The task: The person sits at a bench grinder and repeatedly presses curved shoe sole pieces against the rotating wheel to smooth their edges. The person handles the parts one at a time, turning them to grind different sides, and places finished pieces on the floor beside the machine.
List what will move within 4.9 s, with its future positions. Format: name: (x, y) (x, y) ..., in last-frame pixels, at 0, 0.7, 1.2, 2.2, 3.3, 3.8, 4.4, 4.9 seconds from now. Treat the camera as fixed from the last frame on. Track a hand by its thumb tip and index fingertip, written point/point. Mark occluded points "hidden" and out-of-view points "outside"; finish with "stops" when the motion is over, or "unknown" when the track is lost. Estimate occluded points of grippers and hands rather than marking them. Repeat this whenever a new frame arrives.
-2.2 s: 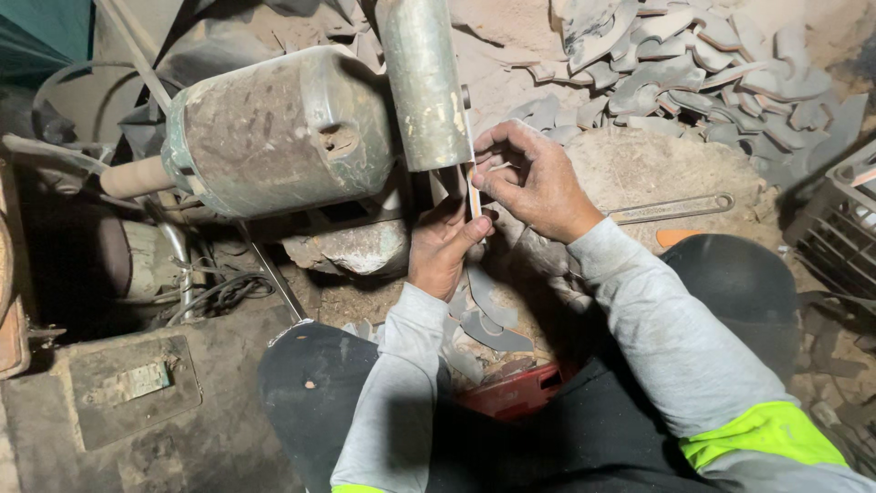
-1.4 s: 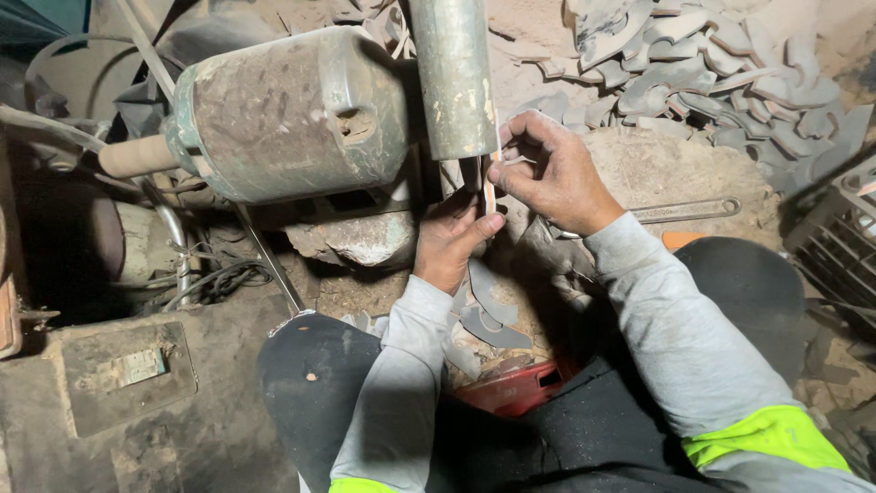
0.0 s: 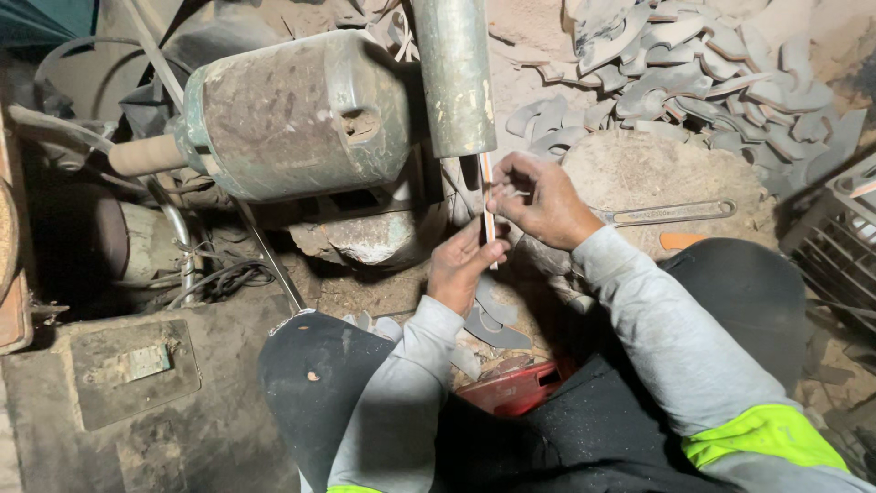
curved gray shoe sole piece: (489, 212) (487, 213) (495, 181) (496, 174) (485, 222) (472, 235) (486, 234) (493, 218)
left hand: (500, 247)/(492, 215) (497, 247)/(497, 219) (502, 243)/(487, 200) (500, 236)/(493, 190) (495, 265)/(492, 233) (454, 284)/(430, 245) (498, 282)/(467, 238) (503, 247)/(508, 225)
right hand: (489, 205)/(495, 185) (489, 201)/(496, 181) (501, 191)/(508, 166) (501, 185)/(508, 163) (485, 220)/(493, 205) (512, 267)/(501, 243) (511, 241)/(503, 213) (487, 191)/(502, 175)

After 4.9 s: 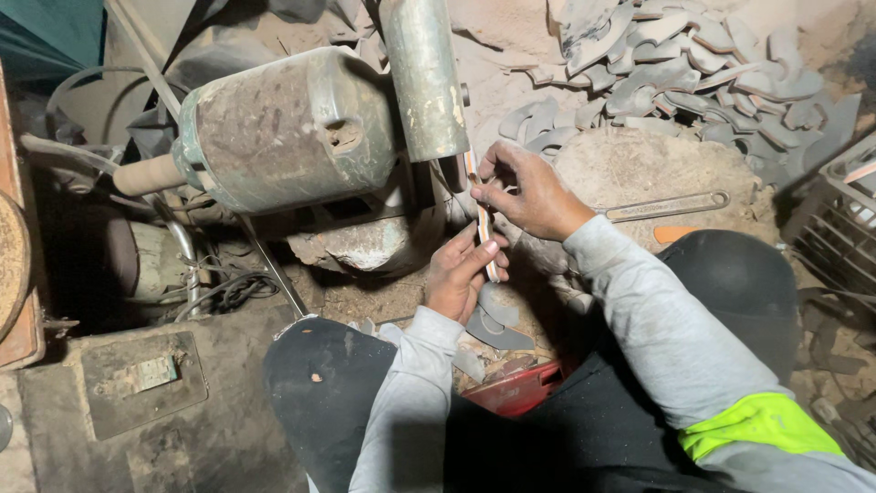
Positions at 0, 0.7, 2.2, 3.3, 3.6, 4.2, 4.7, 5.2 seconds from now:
curved gray shoe sole piece: (482, 216) (449, 233) (254, 417) hidden hidden hidden hidden hidden
curved gray shoe sole piece: (493, 304) (493, 304) (493, 304) (489, 295) (491, 275) (503, 265) (541, 211) (511, 170)
left hand: (493, 244)/(499, 223) (434, 276)/(403, 239) (269, 436)/(220, 431) (344, 345)/(327, 325) (445, 291)/(437, 267) (454, 323)/(419, 264) (542, 234)/(542, 222) (538, 198)/(547, 195)
right hand: (474, 190)/(488, 174) (505, 256)/(491, 237) (494, 323)/(493, 309) (494, 309)/(494, 309) (484, 299)/(493, 283) (518, 240)/(507, 220) (514, 151)/(520, 156) (485, 136)/(487, 138)

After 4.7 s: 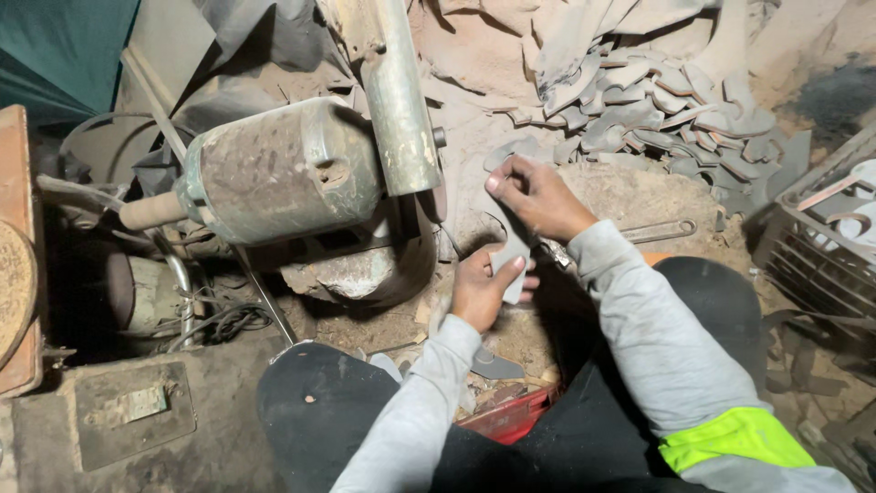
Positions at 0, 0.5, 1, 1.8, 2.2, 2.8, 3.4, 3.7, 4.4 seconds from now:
curved gray shoe sole piece: (513, 240) (483, 197) (496, 216) (480, 212) (487, 213) (493, 201) (500, 150) (482, 175) (455, 179)
left hand: (519, 262)/(520, 250) (515, 229)/(523, 226) (520, 250)/(519, 251) (527, 246)/(538, 244) (523, 253)/(521, 243) (543, 218)/(547, 204) (556, 136)/(570, 119) (520, 203)/(532, 195) (479, 223)/(488, 219)
right hand: (490, 186)/(497, 190) (463, 173)/(466, 174) (466, 199)/(466, 187) (461, 179)/(464, 173) (467, 182)/(472, 168) (473, 193)/(489, 196) (466, 174)/(480, 171) (467, 176)/(483, 176) (454, 166)/(463, 165)

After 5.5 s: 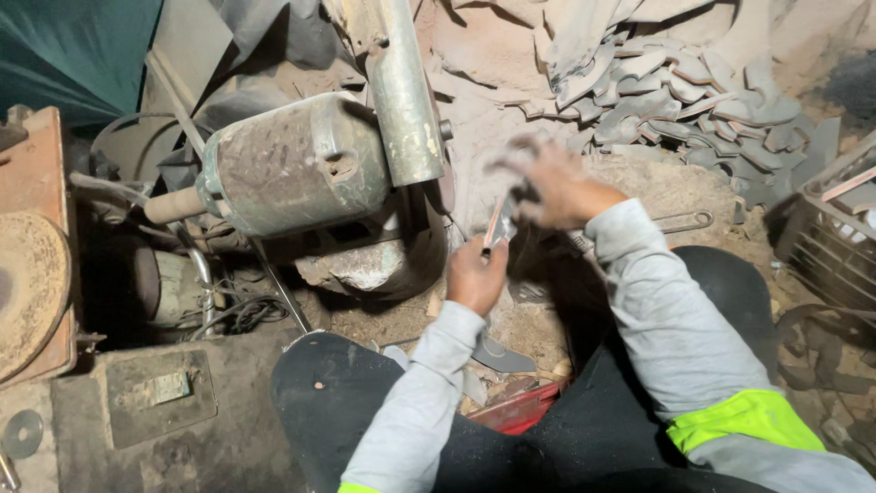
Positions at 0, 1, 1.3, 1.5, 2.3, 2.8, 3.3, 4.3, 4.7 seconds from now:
curved gray shoe sole piece: (495, 222) (478, 195) (477, 190) (477, 189) (487, 205) (482, 200) (485, 197) (480, 219) (476, 199)
left hand: (502, 242)/(494, 248) (479, 232)/(489, 240) (474, 227)/(485, 233) (473, 228)/(485, 232) (556, 243)/(557, 262) (549, 239)/(546, 254) (520, 234)/(526, 236) (508, 237)/(520, 231) (501, 216)/(513, 208)
right hand: (512, 214)/(495, 170) (466, 169)/(474, 170) (462, 162)/(468, 161) (463, 163)/(472, 163) (472, 189)/(481, 185) (467, 181)/(476, 174) (465, 158)/(472, 152) (473, 182)/(482, 182) (465, 159)/(474, 159)

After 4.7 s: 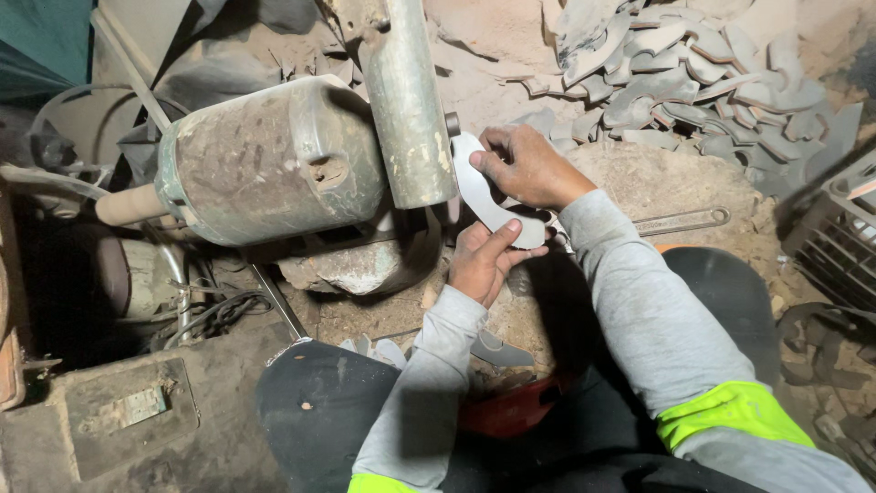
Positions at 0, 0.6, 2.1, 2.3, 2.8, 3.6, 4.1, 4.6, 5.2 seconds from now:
curved gray shoe sole piece: (485, 203) (495, 242) (516, 255) (513, 271) (498, 235) (464, 180) (462, 183) (463, 200) (480, 225)
left hand: (513, 223)/(526, 213) (527, 268)/(539, 254) (493, 283)/(508, 270) (494, 282)/(495, 262) (517, 282)/(487, 245) (483, 232)/(465, 241) (478, 227)/(474, 217) (481, 254)/(474, 225) (490, 273)/(466, 234)
right hand: (474, 158)/(482, 156) (485, 204)/(505, 209) (521, 219)/(523, 236) (513, 248)/(523, 266) (504, 243)/(516, 222) (475, 204)/(477, 167) (469, 199)/(470, 163) (472, 222)/(471, 190) (494, 247)/(496, 217)

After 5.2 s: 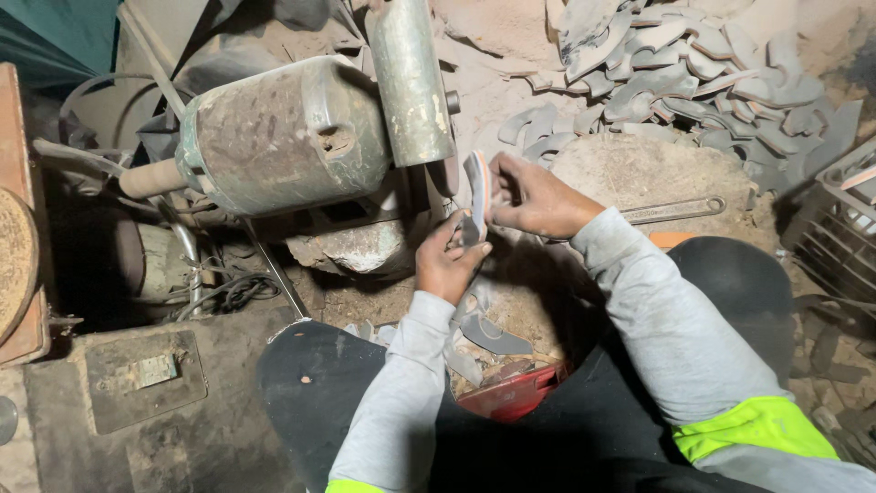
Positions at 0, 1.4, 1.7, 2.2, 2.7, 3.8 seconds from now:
curved gray shoe sole piece: (478, 200) (473, 195) (464, 162) (462, 163) (462, 171) (465, 199)
left hand: (487, 248)/(466, 212) (481, 241)/(468, 217) (479, 220)/(466, 192) (475, 210)/(471, 185) (475, 219)/(470, 193) (487, 250)/(469, 212)
right hand: (490, 218)/(492, 190) (483, 207)/(489, 184) (476, 185)/(474, 150) (468, 174)/(469, 139) (467, 180)/(466, 147) (466, 207)/(472, 181)

